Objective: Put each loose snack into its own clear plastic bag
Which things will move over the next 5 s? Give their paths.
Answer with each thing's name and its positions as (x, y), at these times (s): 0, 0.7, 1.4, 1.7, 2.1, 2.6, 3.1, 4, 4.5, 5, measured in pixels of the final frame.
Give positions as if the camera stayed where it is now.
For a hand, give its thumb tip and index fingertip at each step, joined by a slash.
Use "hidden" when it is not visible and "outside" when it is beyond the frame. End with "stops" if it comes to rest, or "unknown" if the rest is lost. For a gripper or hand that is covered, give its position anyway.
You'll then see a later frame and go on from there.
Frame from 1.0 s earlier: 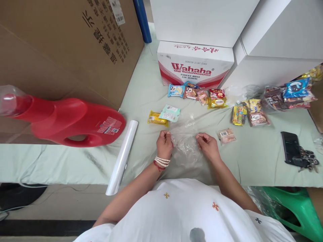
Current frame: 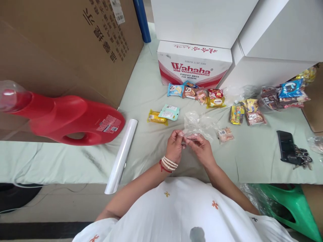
clear plastic bag: (198, 128) (193, 134) (190, 149) (191, 149) (192, 151) (185, 145) (191, 144) (184, 134) (177, 136) (187, 134)
mint green snack packet: (170, 112) (170, 112) (163, 110) (174, 112) (198, 137) (189, 143) (186, 139) (192, 142) (189, 147) (199, 156)
golden yellow snack bar: (157, 118) (157, 118) (157, 118) (157, 118) (157, 118) (157, 118) (172, 109) (208, 161) (189, 140) (198, 144)
left hand: (184, 131)/(182, 135) (183, 149)/(187, 146) (186, 148)/(185, 134) (186, 148)/(186, 135) (184, 147)/(184, 132) (162, 143)/(167, 135) (168, 156)/(170, 142) (165, 142)/(165, 145) (157, 151)/(156, 140) (174, 136)/(177, 134)
right hand: (187, 141)/(187, 140) (197, 154)/(194, 145) (164, 119)/(159, 111) (178, 113)/(169, 105) (194, 130)/(193, 121) (184, 126)/(184, 121) (174, 118)/(168, 106) (211, 166)/(203, 162) (189, 146)/(186, 133) (195, 153)/(196, 137)

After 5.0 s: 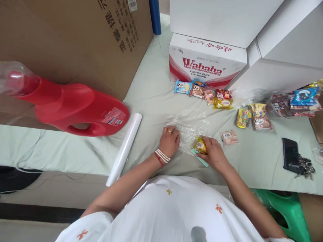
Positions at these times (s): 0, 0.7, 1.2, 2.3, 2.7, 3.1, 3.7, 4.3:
clear plastic bag: (191, 134) (187, 137) (171, 137) (174, 140) (177, 131) (174, 129) (172, 130) (179, 138)
mint green snack packet: (201, 157) (185, 145) (182, 144) (182, 138) (182, 138) (182, 138) (180, 142) (185, 142)
golden yellow snack bar: (202, 145) (180, 135) (180, 138) (177, 130) (177, 130) (177, 130) (176, 138) (178, 141)
left hand: (178, 135)/(181, 133) (171, 148)/(168, 126) (160, 152)/(167, 140) (158, 171)/(167, 159) (157, 139)/(158, 141) (158, 132)/(157, 129) (171, 147)/(175, 140) (174, 142)/(178, 140)
right hand: (198, 154)/(199, 137) (180, 142)/(174, 131) (180, 148)/(176, 130) (189, 162)/(184, 145) (196, 135)/(194, 136) (188, 123)/(187, 120) (177, 136)/(175, 136) (173, 125)/(172, 125)

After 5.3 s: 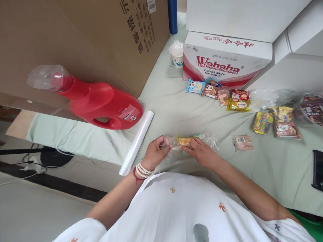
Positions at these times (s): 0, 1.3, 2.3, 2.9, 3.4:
clear plastic bag: (191, 143) (185, 140) (282, 151) (277, 136) (277, 136)
mint green snack packet: (194, 138) (186, 146) (283, 150) (277, 135) (277, 135)
golden yellow snack bar: (186, 141) (182, 137) (282, 164) (278, 147) (278, 147)
white paper cup: (177, 55) (177, 55) (177, 55) (177, 55) (191, 96)
bunch of crumpled plastic bags: (177, 46) (177, 46) (177, 46) (177, 46) (190, 97)
left hand: (175, 145)/(168, 147) (184, 136)/(180, 125) (199, 155)/(200, 145) (171, 87)/(168, 79) (179, 112)/(183, 111)
right hand: (193, 150)/(180, 147) (191, 141)/(189, 142) (287, 156)/(287, 159) (301, 156)/(311, 152) (285, 161)/(288, 152)

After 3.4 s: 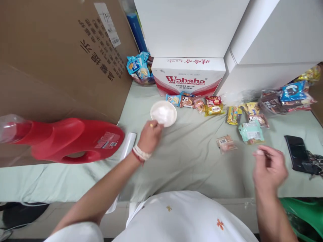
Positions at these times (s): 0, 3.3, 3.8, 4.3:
bunch of crumpled plastic bags: (164, 114) (244, 97) stops
pink translucent plastic bowl: (143, 79) (143, 79) (146, 86) (168, 132)
pile of assorted snack packets: (140, 67) (140, 67) (139, 74) (166, 119)
left hand: (160, 128)/(164, 126) (146, 104)/(147, 100) (149, 93)/(147, 91) (161, 145)/(160, 146)

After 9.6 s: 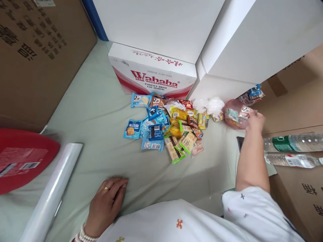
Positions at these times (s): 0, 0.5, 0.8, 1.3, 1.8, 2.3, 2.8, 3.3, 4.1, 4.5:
bagged yellow and brown snack packet: (218, 116) (218, 116) (217, 117) (214, 122) (226, 122) (240, 121) (243, 124) stops
bagged yellow multicolored candy packet: (203, 120) (203, 120) (203, 120) (203, 120) (203, 120) (203, 120) (203, 120) (203, 121) (209, 124) (249, 110)

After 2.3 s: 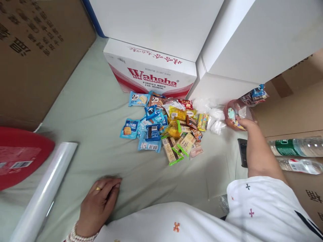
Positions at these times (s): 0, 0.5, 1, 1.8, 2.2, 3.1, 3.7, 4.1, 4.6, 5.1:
bagged yellow multicolored candy packet: (203, 122) (203, 122) (203, 122) (208, 124) (251, 111) (237, 118) stops
small crumpled clear plastic bag: hidden hidden hidden hidden (217, 132) (216, 132) (175, 176) (158, 198) (163, 194) (155, 172)
left hand: (117, 186)/(121, 181) (117, 187)/(121, 182) (117, 185)/(121, 181) (116, 186)/(121, 182) (117, 185)/(121, 181) (129, 190)/(137, 186) (162, 182)/(165, 169) (136, 177)/(134, 176) (147, 200)/(156, 196) (144, 183)/(145, 189)
right hand: (237, 116)/(242, 115) (243, 115)/(242, 112) (209, 118)/(206, 118) (205, 123)/(210, 119) (254, 106)/(255, 104) (220, 124)/(220, 128) (180, 168)/(182, 159) (160, 195)/(155, 194) (162, 186)/(162, 187) (150, 190)/(154, 180)

